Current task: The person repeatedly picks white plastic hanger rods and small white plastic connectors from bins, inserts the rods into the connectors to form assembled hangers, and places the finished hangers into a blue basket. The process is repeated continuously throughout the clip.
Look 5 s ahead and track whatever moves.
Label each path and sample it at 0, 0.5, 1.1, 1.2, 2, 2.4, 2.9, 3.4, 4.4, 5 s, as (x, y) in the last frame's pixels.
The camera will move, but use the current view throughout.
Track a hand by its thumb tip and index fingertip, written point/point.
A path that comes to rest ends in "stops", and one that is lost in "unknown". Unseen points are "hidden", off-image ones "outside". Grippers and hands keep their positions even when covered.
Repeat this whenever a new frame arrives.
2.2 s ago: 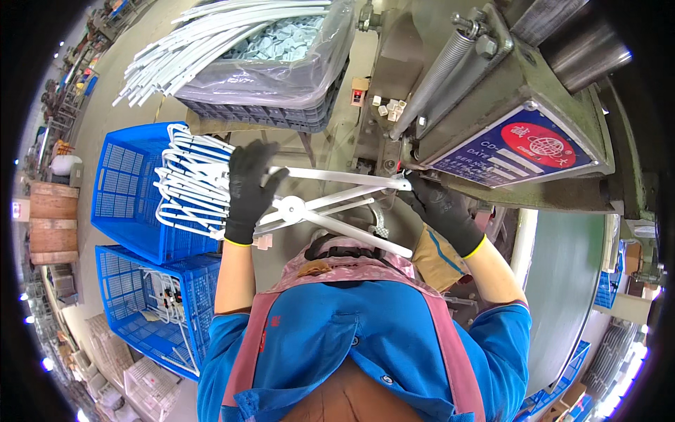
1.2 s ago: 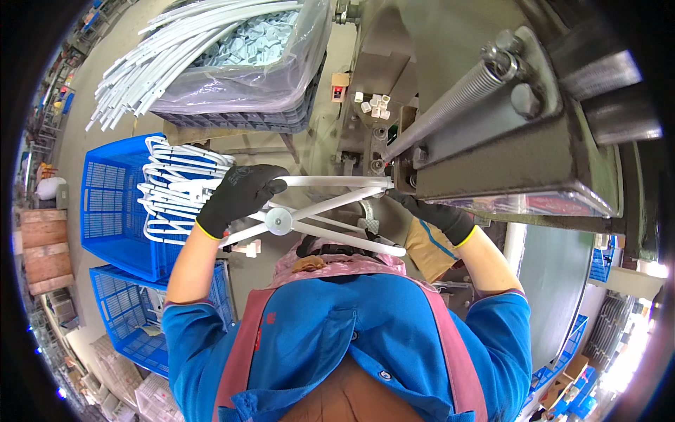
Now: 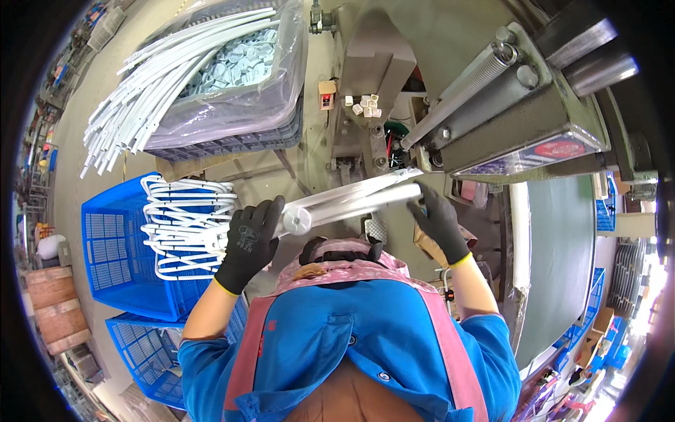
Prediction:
white folding tube frame: (337, 206) (336, 198) (346, 195) (352, 210) (352, 211) (407, 263) (392, 261) (392, 261) (377, 270) (364, 261)
left hand: (275, 240)/(280, 198) (270, 225)/(284, 189) (269, 226)/(280, 186) (295, 235)/(302, 192) (205, 123)/(201, 116) (242, 75)/(244, 71) (227, 67)/(230, 61) (223, 84)/(231, 79) (241, 58)/(241, 58) (264, 88)/(272, 78)
right hand: (408, 211)/(414, 189) (403, 185)/(406, 179) (408, 189)/(402, 180) (396, 207)/(393, 197) (425, 263)/(428, 253) (409, 282)/(421, 268) (408, 277)/(413, 266) (403, 277)/(410, 267) (393, 286)/(401, 275) (408, 288)/(411, 274)

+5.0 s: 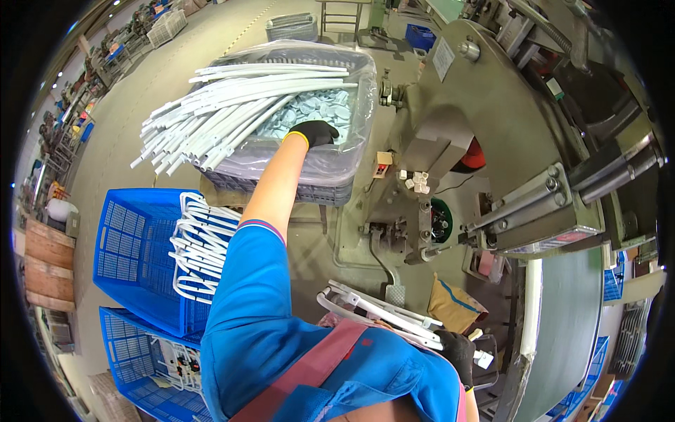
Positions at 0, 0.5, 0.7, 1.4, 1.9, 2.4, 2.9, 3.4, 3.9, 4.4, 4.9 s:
white folding tube frame: (395, 320) (403, 321) (404, 319) (446, 287) (413, 255) (408, 257) (407, 254) (404, 250) (412, 247) (399, 239) (396, 236)
round white plastic connector: hidden hidden (395, 195) (440, 250) (440, 250) (440, 250) (440, 250) (440, 250) (440, 250) hidden hidden
round white plastic connector: hidden hidden hidden hidden hidden hidden hidden (372, 281) (424, 261) (437, 260) (441, 249)
left hand: (328, 145)/(336, 137) (352, 124)/(349, 102) (396, 206)/(397, 182) (424, 251)/(425, 226) (341, 248)/(338, 241) (347, 241)/(339, 235) (348, 238)/(337, 230) (374, 270)/(377, 253) (411, 258)/(422, 239) (449, 276)/(435, 243) (438, 260)/(442, 228)
right hand: (431, 347)/(436, 334) (433, 349)/(441, 337) (436, 344)/(442, 328) (463, 294)/(461, 273) (453, 254)/(447, 242) (453, 249)/(448, 234) (476, 223)/(455, 230) (453, 259)/(449, 242) (448, 260)/(447, 238) (446, 262)/(446, 239) (443, 265)/(450, 236)

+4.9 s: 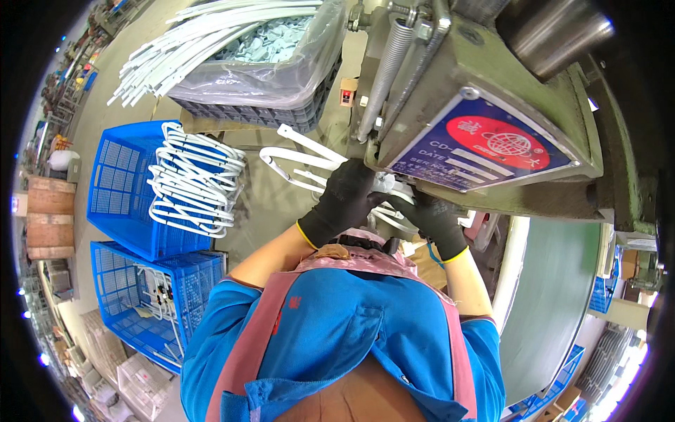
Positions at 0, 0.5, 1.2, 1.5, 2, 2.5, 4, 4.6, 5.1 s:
white folding tube frame: (332, 160) (354, 179) (357, 178) (360, 177) (398, 248) (408, 238) (403, 245) (415, 239) (430, 233)
round white plastic connector: (384, 183) (386, 182) (388, 180) (398, 181) (425, 282) (433, 273) (439, 275) (448, 254) (456, 231)
curved white rod: hidden hidden hidden hidden hidden hidden (210, 55) (298, 205) (415, 243)
left hand: (382, 196)/(384, 157) (290, 127)/(291, 136) (294, 122)/(299, 124) (288, 116)/(294, 120) (372, 170)/(377, 170) (379, 169)/(384, 168) (171, 94)/(170, 89) (253, 288)/(247, 289) (285, 249)/(287, 234)
right hand: (389, 204)/(404, 172) (397, 201)/(411, 181) (402, 200)/(418, 177) (406, 205)/(423, 187) (410, 293)/(428, 279) (424, 287)/(441, 272) (431, 282)/(442, 275) (412, 285)/(438, 226) (490, 235)/(471, 231)

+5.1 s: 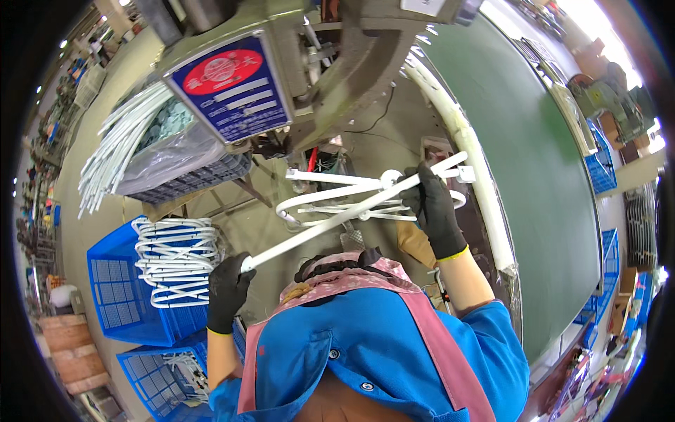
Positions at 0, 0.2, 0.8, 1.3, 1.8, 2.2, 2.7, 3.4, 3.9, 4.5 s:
white folding tube frame: (369, 195) (377, 192) (375, 198) (378, 205) (382, 209) (356, 201) (353, 193) (357, 195) (351, 201) (351, 201)
round white plastic connector: (391, 180) (392, 181) (395, 190) (400, 199) (406, 203) hidden hidden hidden hidden hidden
curved white rod: (356, 210) (388, 183) (376, 179) (352, 184) (376, 187) (377, 174) (379, 170) (373, 176) (365, 184) (368, 184)
left hand: (253, 271)/(249, 257) (281, 231)/(278, 212) (295, 233)/(293, 217) (257, 226)/(257, 212) (293, 216)/(290, 193) (302, 204)/(300, 181) (300, 179)/(302, 160) (302, 192)/(295, 162) (277, 178)/(282, 159) (277, 184)/(282, 160)
right hand: (425, 166)/(407, 173) (458, 166)/(442, 165) (463, 148)/(458, 144) (460, 150)/(455, 147) (485, 164)/(497, 170) (336, 192)/(325, 177) (335, 174)/(331, 162) (350, 204)/(346, 164) (392, 214)/(387, 179) (404, 214)/(398, 178)

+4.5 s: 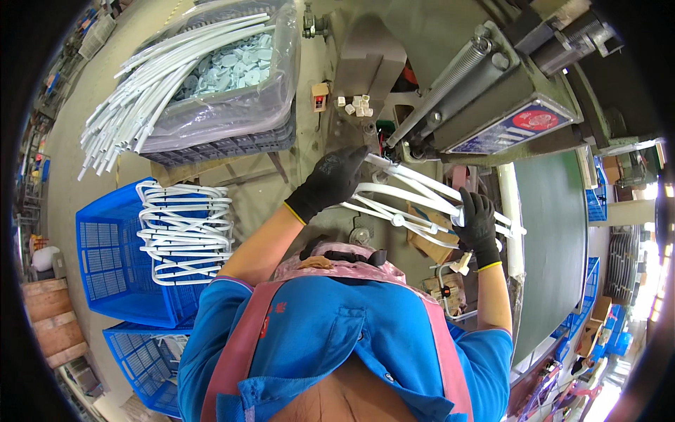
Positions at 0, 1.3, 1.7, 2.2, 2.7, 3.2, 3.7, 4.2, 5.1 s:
white folding tube frame: (424, 203) (572, 162) hidden hidden hidden hidden hidden hidden hidden
curved white rod: (443, 190) (567, 156) hidden hidden hidden hidden hidden hidden hidden
white bent tube frame with clips: hidden hidden (249, 385) (249, 385) (255, 391) (230, 419) (222, 411) (220, 362) (390, 266)
white U-shaped tube with end brackets: hidden hidden hidden hidden hidden (178, 265) (173, 288) (221, 299) (388, 297)
left hand: (355, 172)/(366, 149) (474, 233)/(483, 212) (304, 355)/(303, 360) (267, 387)/(265, 387) (256, 407)/(257, 406) outside outside (233, 419)/(229, 416) (348, 325)/(350, 301)
right hand: (457, 219)/(463, 188) (553, 188)/(569, 164) (416, 222)/(405, 209) (295, 299)/(284, 290) (262, 314)/(256, 304) (197, 277)/(201, 267) (180, 297)/(189, 296) (268, 299)/(260, 291) (434, 272)/(446, 272)

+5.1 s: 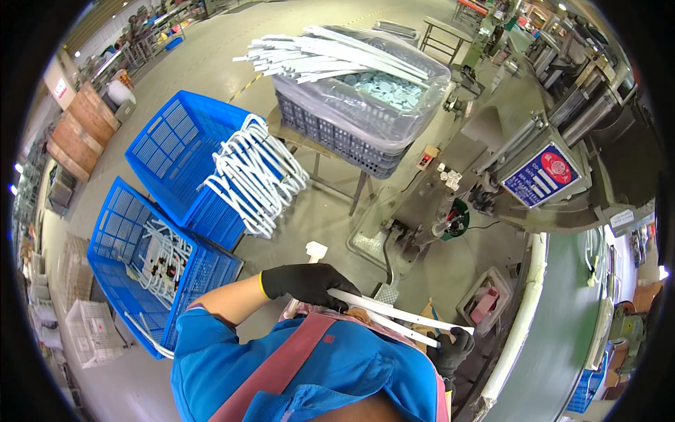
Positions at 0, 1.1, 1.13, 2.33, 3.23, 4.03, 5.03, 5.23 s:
white bent tube frame with clips: (395, 313) (382, 259) (382, 260) (415, 276) (410, 227) (423, 231) stops
white U-shaped tube with end brackets: (385, 322) (373, 238) (373, 238) (424, 293) (411, 243) (413, 266) (444, 210) (451, 213)
left hand: (344, 310)/(359, 296) (408, 93)/(406, 92) (408, 93)/(405, 93) (447, 235)/(460, 218) (392, 196)/(394, 188) (384, 199)/(385, 195) stops
right hand: (430, 335)/(441, 340) (409, 283)/(410, 277) (408, 283)/(409, 277) (456, 301)/(451, 294) (465, 260)/(459, 246) (455, 276)/(455, 259) (470, 250)/(472, 231) (460, 271)/(464, 245)

